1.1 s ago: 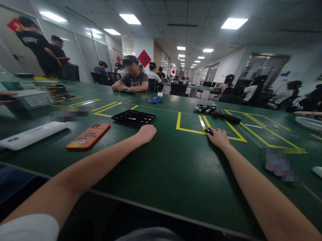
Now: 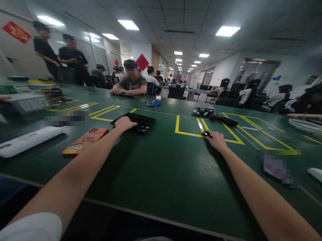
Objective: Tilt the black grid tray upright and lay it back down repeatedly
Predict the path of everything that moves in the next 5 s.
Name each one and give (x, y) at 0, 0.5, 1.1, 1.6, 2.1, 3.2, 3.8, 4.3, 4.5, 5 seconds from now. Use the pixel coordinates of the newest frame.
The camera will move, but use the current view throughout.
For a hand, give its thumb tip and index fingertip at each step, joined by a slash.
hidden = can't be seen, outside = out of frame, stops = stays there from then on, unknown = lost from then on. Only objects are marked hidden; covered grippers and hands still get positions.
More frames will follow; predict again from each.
black grid tray: (136, 123) (176, 130) (180, 136) stops
small black handle piece: (208, 135) (185, 138) hidden hidden hidden hidden hidden hidden hidden hidden
left hand: (138, 123)/(132, 124) (168, 132)/(166, 131) (171, 140)/(169, 135) (153, 132)/(156, 128) (163, 135)/(167, 134) (165, 141)/(167, 142) (170, 135)/(166, 137) (169, 136)/(167, 137) (167, 137)/(167, 137) (163, 132)/(164, 133)
right hand: (207, 135)/(207, 131) (177, 140)/(174, 133) (177, 143)/(173, 135) (175, 144)/(173, 130) (175, 143)/(170, 133) stops

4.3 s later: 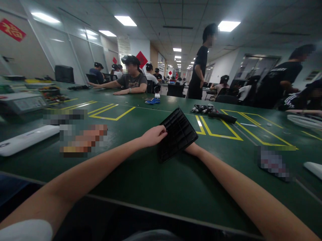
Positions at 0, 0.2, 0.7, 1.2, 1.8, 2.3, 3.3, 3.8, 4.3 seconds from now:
black grid tray: (177, 134) (177, 134) (177, 135) (176, 133) (147, 126) (127, 122) (127, 122) (128, 123) (131, 123)
left hand: (166, 134)/(165, 135) (165, 135)/(165, 134) (161, 129)/(162, 130) (166, 134)/(163, 130) unknown
right hand: (174, 140)/(168, 131) (173, 140)/(168, 131) (173, 140)/(167, 132) (175, 139)/(171, 130) (205, 132)/(206, 129) (169, 143)/(168, 136) (207, 133)/(209, 129) stops

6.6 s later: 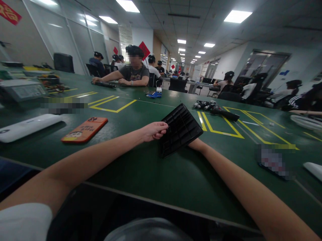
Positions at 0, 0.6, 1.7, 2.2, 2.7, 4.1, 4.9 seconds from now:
black grid tray: (181, 130) (180, 129) (181, 130) (171, 120) (130, 114) (127, 114) (130, 114)
small black handle piece: hidden hidden hidden (184, 131) (212, 128) stops
left hand: (169, 127)/(166, 128) (169, 125)/(166, 130) (166, 126)/(164, 126) (162, 124)/(157, 120) (130, 111)/(128, 113) (152, 126)/(156, 126) (131, 112)/(126, 112)

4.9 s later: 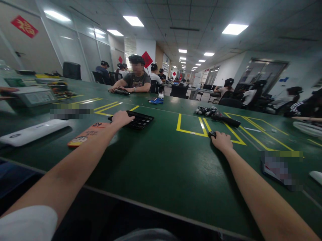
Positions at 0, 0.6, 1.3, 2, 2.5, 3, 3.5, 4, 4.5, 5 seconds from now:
black grid tray: (134, 120) (168, 124) (178, 133) (178, 137) stops
small black handle piece: (213, 135) (181, 134) hidden hidden hidden hidden hidden hidden hidden hidden
left hand: (135, 117)/(130, 118) (161, 126)/(158, 126) (171, 137)/(169, 133) (151, 126)/(153, 123) (167, 131)/(165, 132) (171, 134)/(167, 134) (169, 133)/(165, 137) (165, 137)/(166, 136) (164, 131)/(163, 131) (170, 140)/(167, 133)
right hand: (212, 136)/(215, 134) (180, 138)/(180, 130) (177, 142)/(173, 135) (174, 143)/(171, 131) stops

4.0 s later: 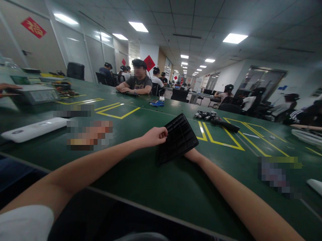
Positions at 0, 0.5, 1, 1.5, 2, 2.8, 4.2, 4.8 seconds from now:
black grid tray: (177, 139) (177, 138) (178, 139) (138, 121) (136, 122) (136, 122) (160, 123) (179, 135)
small black handle piece: hidden hidden hidden (214, 138) (221, 144) (214, 139) (201, 136) hidden
left hand: (165, 140)/(166, 139) (164, 134)/(163, 134) (169, 143)/(167, 136) (142, 122)/(133, 123) (156, 130)/(163, 125) (178, 159)/(181, 155) (155, 126)/(150, 127) (172, 139)/(171, 135)
right hand: (174, 144)/(170, 133) (174, 144)/(169, 133) (174, 145)/(171, 133) (211, 139)/(215, 132) (191, 137)/(194, 129) (212, 140)/(215, 138) (197, 139)/(198, 133) (177, 144)/(174, 139)

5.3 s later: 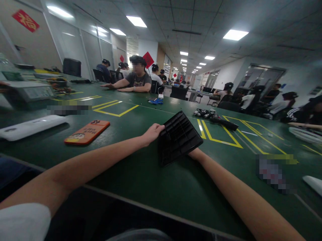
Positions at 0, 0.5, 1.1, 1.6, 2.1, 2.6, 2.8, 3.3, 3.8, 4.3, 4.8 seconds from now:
black grid tray: (180, 137) (180, 137) (180, 137) (180, 137) (180, 137) (180, 137) (180, 137) (180, 137) (180, 137) (133, 115) (127, 119)
small black handle piece: hidden hidden hidden hidden hidden hidden hidden hidden hidden (208, 135) (215, 141)
left hand: (163, 128)/(162, 128) (166, 127)/(164, 134) (170, 133)/(165, 136) (168, 134)/(164, 138) (168, 135)/(165, 139) (167, 136)/(168, 136) (168, 137)/(169, 135) (161, 128)/(161, 128) (171, 142)/(169, 135) (137, 118)/(129, 119) (148, 122)/(154, 119)
right hand: (175, 144)/(173, 130) (174, 143)/(170, 132) (175, 143)/(169, 132) (176, 143)/(172, 132) (176, 144)/(172, 132) (175, 142)/(172, 132) (176, 143)/(172, 132) (175, 143)/(172, 130) (174, 143)/(171, 131) (205, 136)/(208, 126) (184, 135)/(187, 126)

